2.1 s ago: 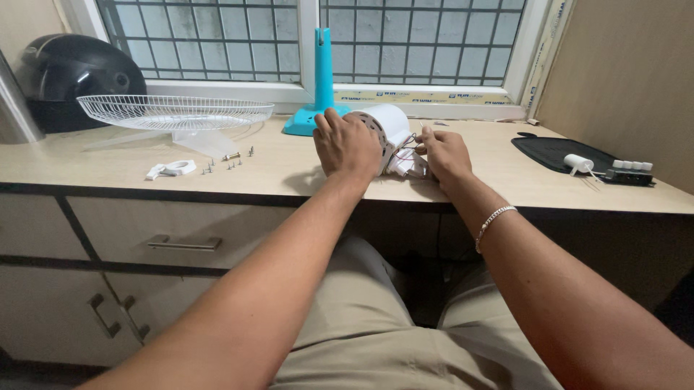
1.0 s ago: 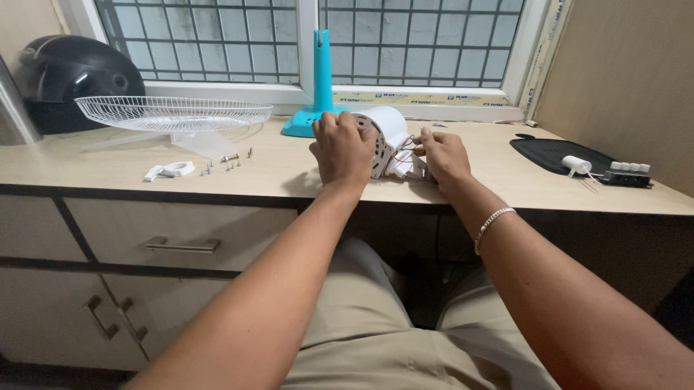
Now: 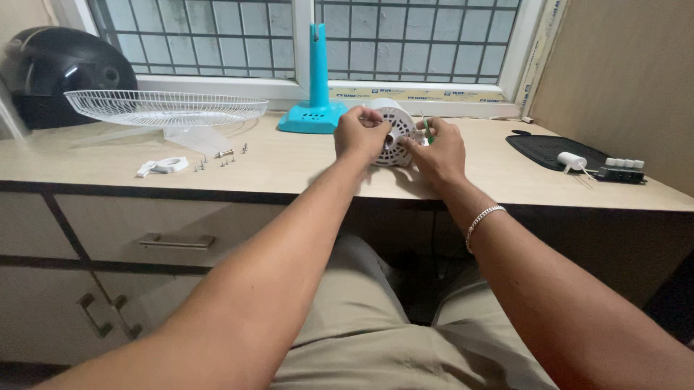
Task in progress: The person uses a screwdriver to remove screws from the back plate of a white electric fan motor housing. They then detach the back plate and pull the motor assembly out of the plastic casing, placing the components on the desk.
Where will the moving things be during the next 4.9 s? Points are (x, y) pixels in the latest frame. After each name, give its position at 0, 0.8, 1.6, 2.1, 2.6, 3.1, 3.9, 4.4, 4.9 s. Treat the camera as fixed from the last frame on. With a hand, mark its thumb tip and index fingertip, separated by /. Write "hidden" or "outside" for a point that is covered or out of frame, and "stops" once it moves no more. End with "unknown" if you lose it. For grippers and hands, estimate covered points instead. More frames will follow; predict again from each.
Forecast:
white fan motor housing: (390, 132) (389, 131) (389, 131) (389, 131) (389, 131) (389, 131) (389, 131) (389, 130) (395, 117)
green screwdriver: (428, 132) (324, 139) (315, 139) (316, 141) (321, 139) (359, 131) (388, 138) (404, 142) (429, 43)
small metal screw: (365, 117) (301, 144) hidden hidden (231, 154) stops
left hand: (388, 126)/(380, 124) (312, 150)/(318, 145) (228, 144)/(228, 140) (222, 140)/(219, 133) (298, 106)/(291, 118) (355, 124)/(352, 149) (401, 164)/(387, 156) (374, 169)/(352, 120) (395, 161)/(364, 91)
right hand: (401, 141)/(418, 135) (312, 146)/(315, 142) (305, 142)/(313, 152) (305, 143)/(310, 151) (311, 137)/(312, 155) (357, 135)/(351, 163) (401, 138)/(405, 154) (388, 143)/(393, 142) (422, 56)/(423, 65)

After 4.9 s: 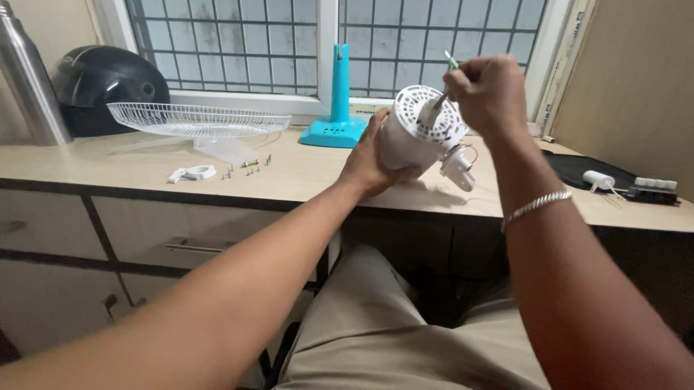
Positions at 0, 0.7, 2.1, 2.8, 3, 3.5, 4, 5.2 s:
white fan motor housing: (420, 132) (400, 138) (393, 139) (398, 141) (397, 141) (392, 139) (392, 139) (400, 138)
green screwdriver: (455, 65) (454, 132) (431, 133) (440, 127) (439, 125) (433, 121) (431, 129) (438, 128)
left hand: (419, 174)/(392, 108) (422, 150)/(364, 115) (421, 156)/(392, 125) (423, 154)/(383, 125) (424, 155)/(385, 124) (418, 149)/(385, 128) (418, 150)/(389, 126) (420, 155)/(398, 130)
right hand: (448, 77)/(449, 85) (461, 124)/(442, 121) (435, 137)/(432, 145) (440, 133)/(445, 135) (441, 129)/(442, 132) (439, 123)/(436, 142) (431, 139)/(431, 147) (434, 140)/(439, 143)

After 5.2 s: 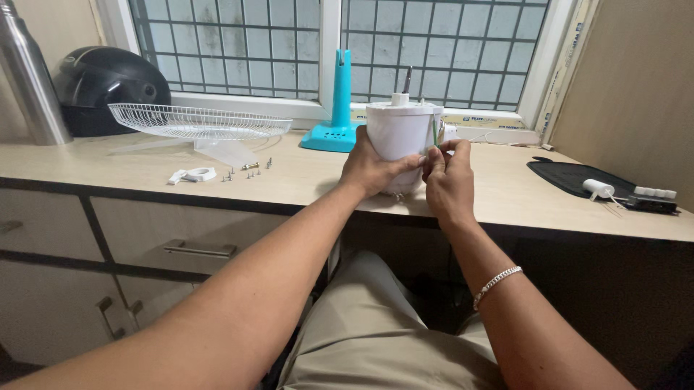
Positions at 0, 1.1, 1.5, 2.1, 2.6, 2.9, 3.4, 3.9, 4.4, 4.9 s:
green screwdriver: (438, 135) (441, 132) (440, 137) (427, 144) (436, 140) (449, 132) (449, 133) (450, 134) (435, 158) (436, 153)
left hand: (420, 162)/(398, 137) (411, 151)/(371, 128) (423, 155)/(381, 131) (412, 156)/(373, 124) (411, 158)/(368, 128) (418, 165)/(376, 123) (421, 164)/(378, 122) (428, 162)/(378, 122) (417, 148)/(379, 126) (421, 158)/(400, 137)
right hand: (434, 147)/(439, 150) (442, 140)/(437, 146) (438, 147)/(432, 153) (426, 152)/(418, 157) (436, 149)/(427, 158) (448, 142)/(436, 151) (448, 144)/(437, 151) (445, 139)/(438, 150) (428, 162)/(427, 165) (428, 163)/(437, 152)

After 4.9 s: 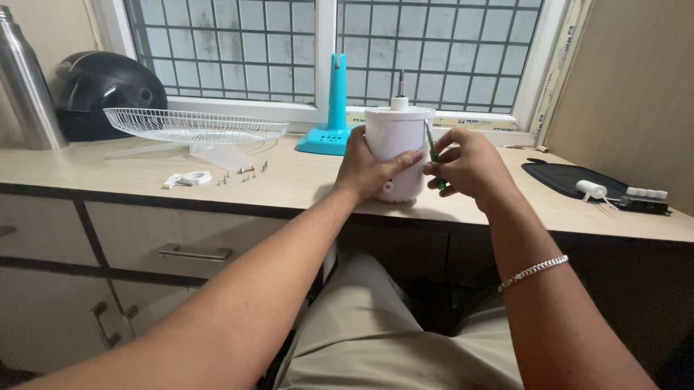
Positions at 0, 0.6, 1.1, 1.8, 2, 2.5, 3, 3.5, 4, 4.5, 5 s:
green screwdriver: (434, 154) (437, 148) (421, 135) (437, 124) (412, 155) (438, 132) (434, 141) (432, 136) (437, 130) (452, 126) (462, 116)
left hand: (419, 160)/(398, 139) (420, 157)/(386, 133) (415, 155)/(377, 135) (421, 156)/(382, 134) (418, 161)/(368, 130) (407, 149)/(369, 133) (409, 152)/(372, 133) (407, 151)/(374, 133) (412, 153)/(375, 131) (420, 157)/(382, 130) (422, 158)/(379, 130)
right hand: (426, 164)/(435, 153) (432, 159)/(436, 148) (412, 145)/(422, 141) (441, 123)/(443, 126) (415, 151)/(416, 151) (430, 135)/(436, 135) (426, 146)/(426, 161) (424, 142)/(428, 151) (431, 137)/(440, 146) (449, 135)/(458, 142) (466, 119)/(474, 122)

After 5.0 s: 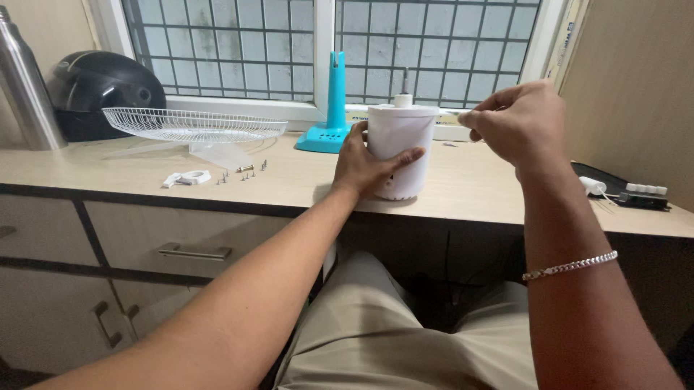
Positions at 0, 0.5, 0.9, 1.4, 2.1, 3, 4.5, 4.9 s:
green screwdriver: (460, 115) (429, 136) (438, 141) (436, 148) (435, 146) (448, 124) (442, 125) (442, 136)
left hand: (419, 157)/(377, 129) (409, 154)/(368, 125) (413, 151)/(359, 115) (421, 162)/(359, 119) (417, 164)/(356, 119) (420, 169)/(362, 116) (354, 125)/(347, 144) (309, 129)/(346, 147)
right hand: (463, 118)/(472, 121) (425, 138)/(431, 145) (434, 147)/(439, 150) (432, 153)/(435, 165) (428, 147)/(426, 162) (443, 135)/(451, 145) (435, 128)/(429, 137) (434, 128)/(425, 141)

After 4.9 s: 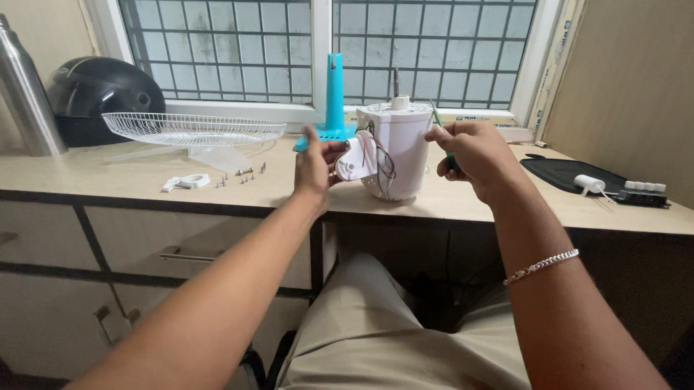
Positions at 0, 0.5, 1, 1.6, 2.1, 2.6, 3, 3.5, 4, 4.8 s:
green screwdriver: (442, 134) (446, 136) (425, 151) (419, 144) (437, 148) (429, 146) (437, 150) (434, 141) (419, 146) (410, 134)
left hand: (309, 129)/(346, 146) (382, 174)/(359, 139) (396, 188)/(374, 148) (396, 184)/(374, 140) (398, 186)/(380, 141) (399, 189)/(384, 146) (400, 186)/(378, 141) (399, 181)/(372, 140) (400, 182)/(379, 142) (401, 177)/(382, 143)
right hand: (435, 127)/(426, 139) (437, 130)/(427, 141) (421, 156)/(422, 155) (413, 151)/(412, 156) (428, 150)/(426, 156) (423, 154)/(423, 161) (424, 153)/(423, 158) (425, 150)/(425, 157) (413, 153)/(413, 156) (404, 138)/(410, 143)

